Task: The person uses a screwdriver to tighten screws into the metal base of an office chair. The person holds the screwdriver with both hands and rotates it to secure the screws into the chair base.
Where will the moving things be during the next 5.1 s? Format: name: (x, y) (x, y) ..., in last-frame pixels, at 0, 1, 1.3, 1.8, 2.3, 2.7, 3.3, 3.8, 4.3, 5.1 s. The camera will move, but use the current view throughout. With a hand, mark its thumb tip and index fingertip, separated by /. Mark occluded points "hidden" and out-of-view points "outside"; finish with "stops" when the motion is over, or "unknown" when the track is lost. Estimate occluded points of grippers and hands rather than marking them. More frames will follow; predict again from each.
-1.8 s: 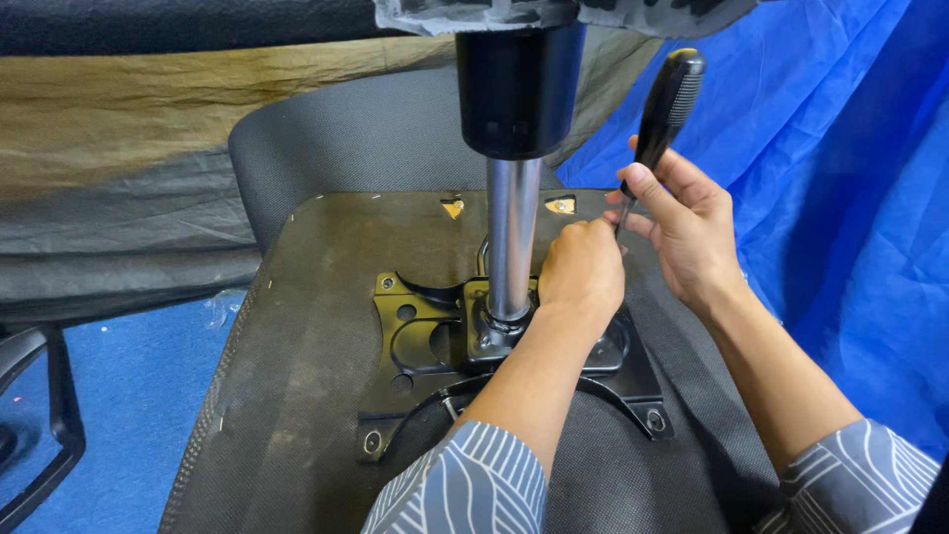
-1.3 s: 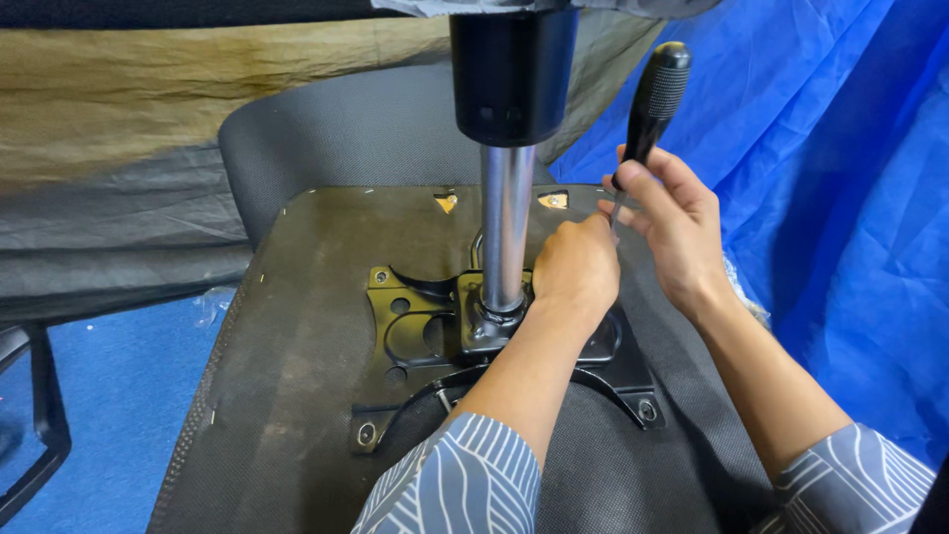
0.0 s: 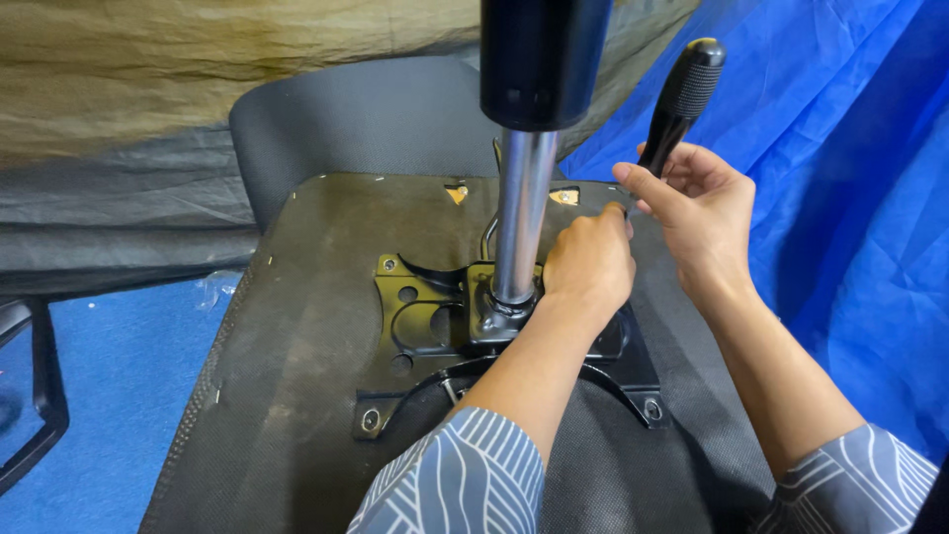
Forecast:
black-handled screwdriver: (661, 144) (686, 149) (684, 155) (654, 157) (668, 151) (678, 152) (680, 148) (668, 149) (679, 149) (672, 154)
left hand: (623, 236)/(617, 228) (635, 228)/(625, 223) (633, 228)/(627, 230) (634, 221)/(628, 222) (632, 226)/(636, 216) (632, 235)/(634, 224) (629, 237)/(633, 235) stops
right hand: (624, 168)/(638, 160) (658, 183)/(668, 160) (653, 193)/(662, 166) (639, 192)/(653, 166) (641, 186)/(664, 168) (642, 176)/(670, 171) (653, 171)/(666, 173) (650, 175)/(653, 167) (661, 170)/(658, 155) (632, 178)/(658, 160)

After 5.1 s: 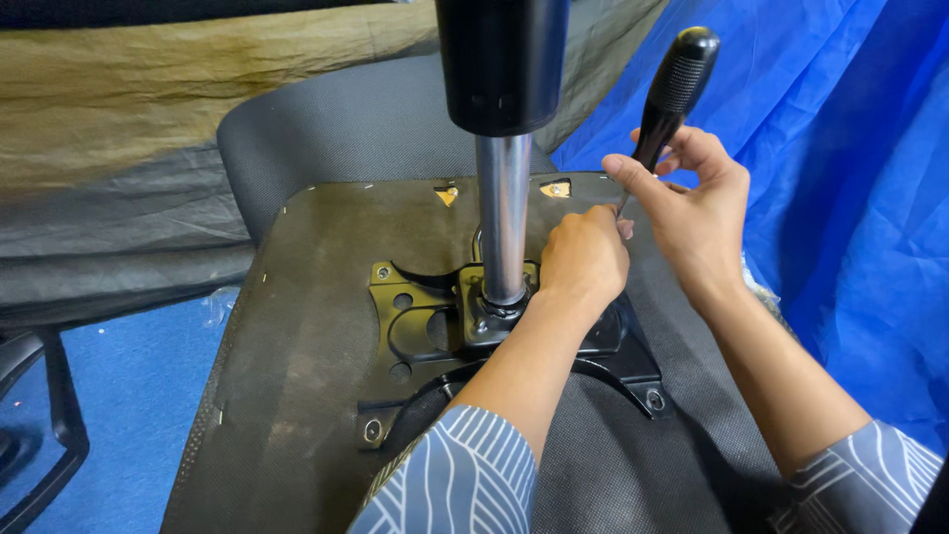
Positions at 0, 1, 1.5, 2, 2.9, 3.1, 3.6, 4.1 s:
left hand: (626, 224)/(617, 226) (619, 229)/(621, 224) (618, 220)/(612, 218) (629, 212)/(617, 218) (628, 209)/(620, 209) (626, 211)/(621, 207) (619, 217)/(621, 207) (621, 212)/(616, 219)
right hand: (613, 166)/(639, 145) (633, 155)/(650, 125) (612, 158)/(644, 132) (631, 152)/(643, 138) (623, 151)/(646, 140) (638, 153)/(657, 127) (627, 151)/(650, 129) (611, 160)/(645, 130)

